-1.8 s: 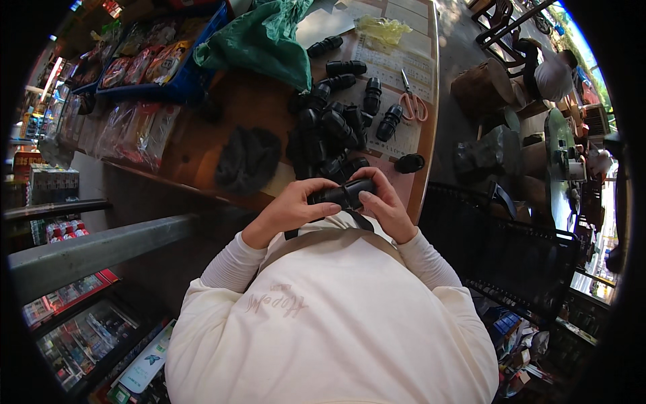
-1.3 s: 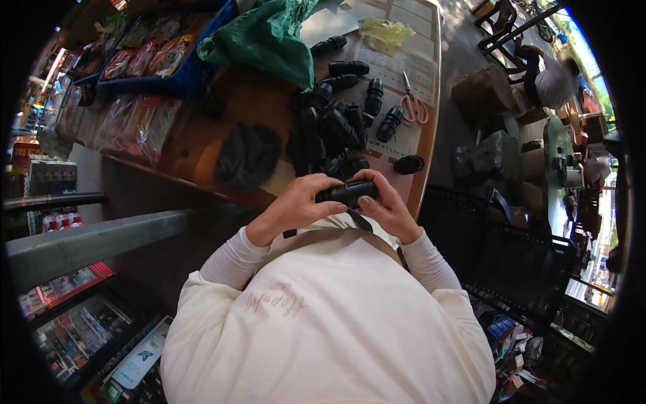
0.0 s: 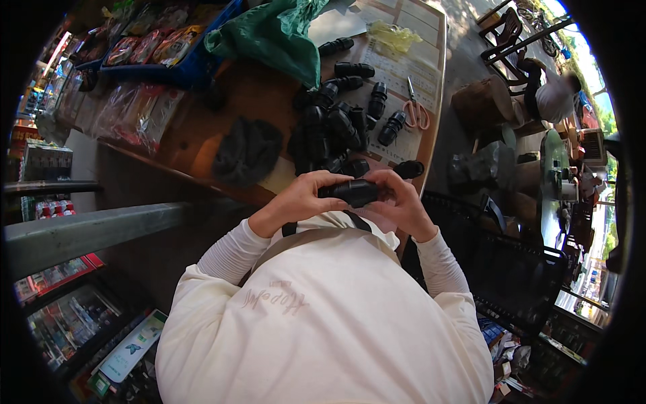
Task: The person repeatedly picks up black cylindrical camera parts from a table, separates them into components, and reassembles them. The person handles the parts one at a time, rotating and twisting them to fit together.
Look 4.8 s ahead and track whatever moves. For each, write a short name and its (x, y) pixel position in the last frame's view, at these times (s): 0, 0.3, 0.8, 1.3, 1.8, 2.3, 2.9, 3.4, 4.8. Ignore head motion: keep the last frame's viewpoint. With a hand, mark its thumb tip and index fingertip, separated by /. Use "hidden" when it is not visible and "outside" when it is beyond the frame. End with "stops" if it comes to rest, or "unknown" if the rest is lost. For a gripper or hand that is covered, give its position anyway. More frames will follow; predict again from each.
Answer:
black pipe fitting body: (336, 192) (337, 192) (337, 192) (340, 192) (341, 192) (348, 194) (348, 199) (346, 204) (342, 206)
black fitting cap nut: (363, 192) (364, 194) (365, 193) (367, 186) (370, 188) (375, 192) (375, 200) (371, 205) (367, 209)
left hand: (345, 208)/(352, 181) (344, 209)/(350, 184) (346, 200)/(349, 192) (346, 185)/(351, 187) (352, 189)/(355, 187) (356, 194)/(358, 186) (355, 206)/(358, 191) (352, 212)/(354, 198) (352, 210)/(353, 196)
right hand: (368, 207)/(369, 180) (369, 206)/(370, 182) (370, 198)/(372, 183) (375, 186)/(373, 172) (380, 181)/(376, 175) (381, 198)/(378, 189) (385, 201)/(383, 198) (387, 204)/(384, 209) (385, 202)/(381, 197)

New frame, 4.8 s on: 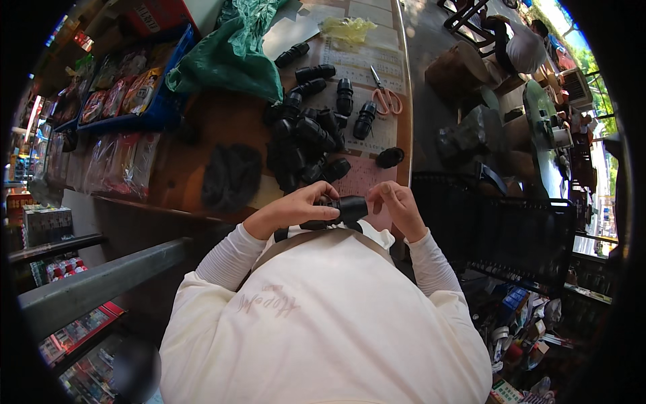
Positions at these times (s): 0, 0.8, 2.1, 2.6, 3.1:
black pipe fitting body: (328, 211) (331, 213) (330, 188) stops
black fitting cap nut: (353, 208) (357, 211) (353, 183) stops
left hand: (338, 213)/(338, 199) (340, 215)/(341, 189) (340, 200)/(329, 172) (338, 207)/(332, 183) (338, 205)/(330, 177)
right hand: (369, 197)/(366, 192) (360, 196)/(354, 184) (351, 183)/(350, 173) (356, 187)/(357, 156) (362, 178)/(360, 161)

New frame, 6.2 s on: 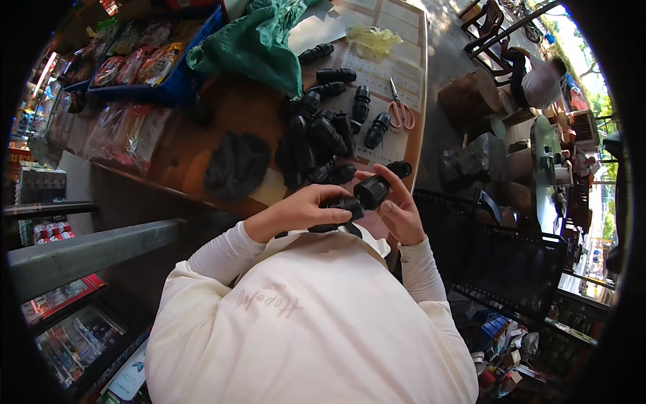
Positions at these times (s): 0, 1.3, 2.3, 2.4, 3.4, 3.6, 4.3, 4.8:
black pipe fitting body: (340, 211) (334, 231) (336, 211) (334, 210) (337, 208) (341, 208) (345, 215) (345, 215)
black fitting cap nut: (371, 191) (356, 201) (366, 201) (362, 201) (364, 210) (368, 209) (372, 220) (372, 219)
left hand: (348, 214)/(354, 207) (336, 240)/(354, 207) (336, 222)/(342, 202) (336, 220)/(341, 202) (341, 221)/(348, 198) (344, 224)/(354, 201) (348, 229)/(363, 205) (346, 229)/(364, 206)
right hand: (384, 199)/(375, 166) (377, 197)/(356, 180) (384, 195)/(365, 178) (380, 197)/(366, 177) (371, 220)/(366, 198) (377, 212)/(376, 200) (383, 213)/(385, 206) (380, 218)/(384, 197)

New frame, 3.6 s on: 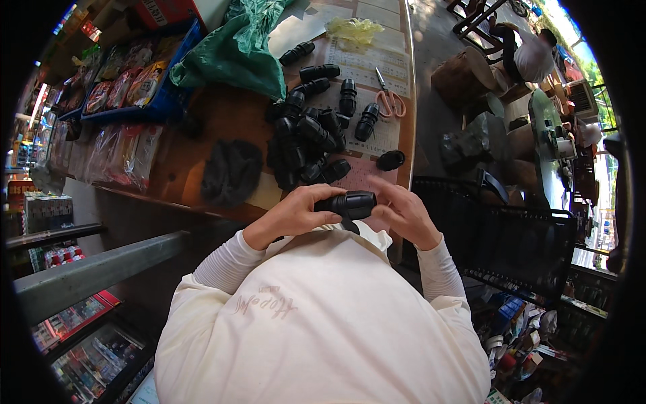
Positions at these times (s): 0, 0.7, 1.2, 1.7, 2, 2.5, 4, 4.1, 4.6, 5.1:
black pipe fitting body: (332, 206) (337, 212) (338, 212) (336, 210) (335, 209) (336, 207) (403, 136) stops
black pipe fitting body: (366, 121) (366, 121) (366, 121) (366, 121) (366, 121) (366, 121) (365, 134) (361, 142) (330, 168) (321, 174)
black fitting cap nut: hidden hidden hidden hidden hidden hidden (375, 120) (373, 132) (353, 163) (344, 171)
left hand: (338, 222)/(347, 197) (342, 226)/(356, 201) (340, 226)/(357, 201) (339, 222)/(356, 199) (341, 221)/(356, 198) (342, 217)/(356, 195) (375, 147)/(377, 130) (373, 158)/(373, 136) (338, 180)/(331, 157) (327, 185)/(323, 162)
right hand: (371, 206)/(369, 194) (376, 207)/(378, 199) (374, 212)/(376, 190) (375, 210)/(374, 196) (376, 201)/(381, 198) (374, 209)/(379, 186) (398, 138)/(412, 123) (402, 128)/(413, 115) (365, 160)/(362, 138) (357, 158)/(351, 154)

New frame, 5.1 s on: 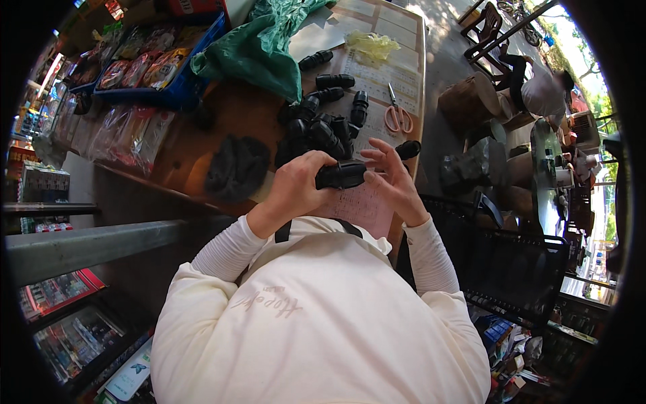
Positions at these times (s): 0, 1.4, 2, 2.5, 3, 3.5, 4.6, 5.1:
black pipe fitting body: (329, 177) (339, 178) (340, 178) (339, 179) (346, 186) (334, 190) (343, 216) (341, 223)
black fitting cap nut: (352, 175) (362, 177) (366, 177) (369, 176) (371, 183) (369, 185) (352, 181) (354, 190)
left hand: (335, 187)/(333, 164) (340, 189)/(344, 166) (341, 191)/(346, 166) (344, 195)/(347, 168) (345, 205)/(356, 174) (333, 204)/(345, 180) (345, 233)/(358, 208) (343, 237)/(359, 218)
right hand: (366, 165)/(360, 160) (371, 171)/(361, 156) (373, 174)/(370, 151) (369, 182)/(366, 157) (387, 188)/(374, 160) (390, 194)/(367, 165) (377, 196)/(375, 173) (372, 201)/(367, 195)

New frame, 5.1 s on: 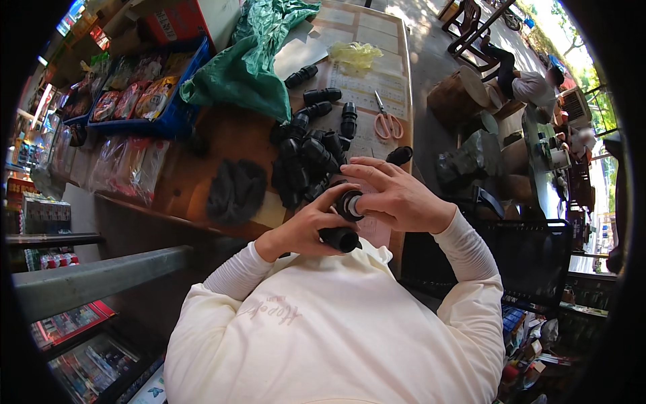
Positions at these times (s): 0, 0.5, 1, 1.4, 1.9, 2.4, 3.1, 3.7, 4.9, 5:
black pipe fitting body: (339, 238) (338, 230) (336, 216) (341, 218) (341, 219) (345, 222) (346, 221) (344, 219) (345, 229) (346, 229)
black fitting cap nut: (349, 204) (348, 195) (343, 181) (346, 183) (345, 185) (348, 186) (351, 187) (346, 187) (349, 197) (350, 197)
small white plastic ring: (354, 206) (398, 181) (347, 210) (355, 216) (355, 218) (357, 222) (358, 220) (354, 219) (352, 231) (352, 232)
left hand: (344, 250)/(357, 231) (346, 243)/(357, 221) (350, 232)/(356, 201) (353, 236)/(358, 204) (352, 235)/(358, 205) (353, 238)/(359, 207) (356, 241)/(360, 209) (351, 237)/(357, 207) (350, 235)/(357, 216) (350, 236)/(357, 217)
right hand: (367, 213)/(362, 209) (392, 193)/(392, 167) (352, 219)/(349, 203) (358, 229)/(353, 216) (362, 222)/(361, 212) (358, 214)/(359, 206) (357, 214)/(357, 209) (362, 207)/(360, 206) (362, 196)/(361, 181) (361, 195)/(358, 179)

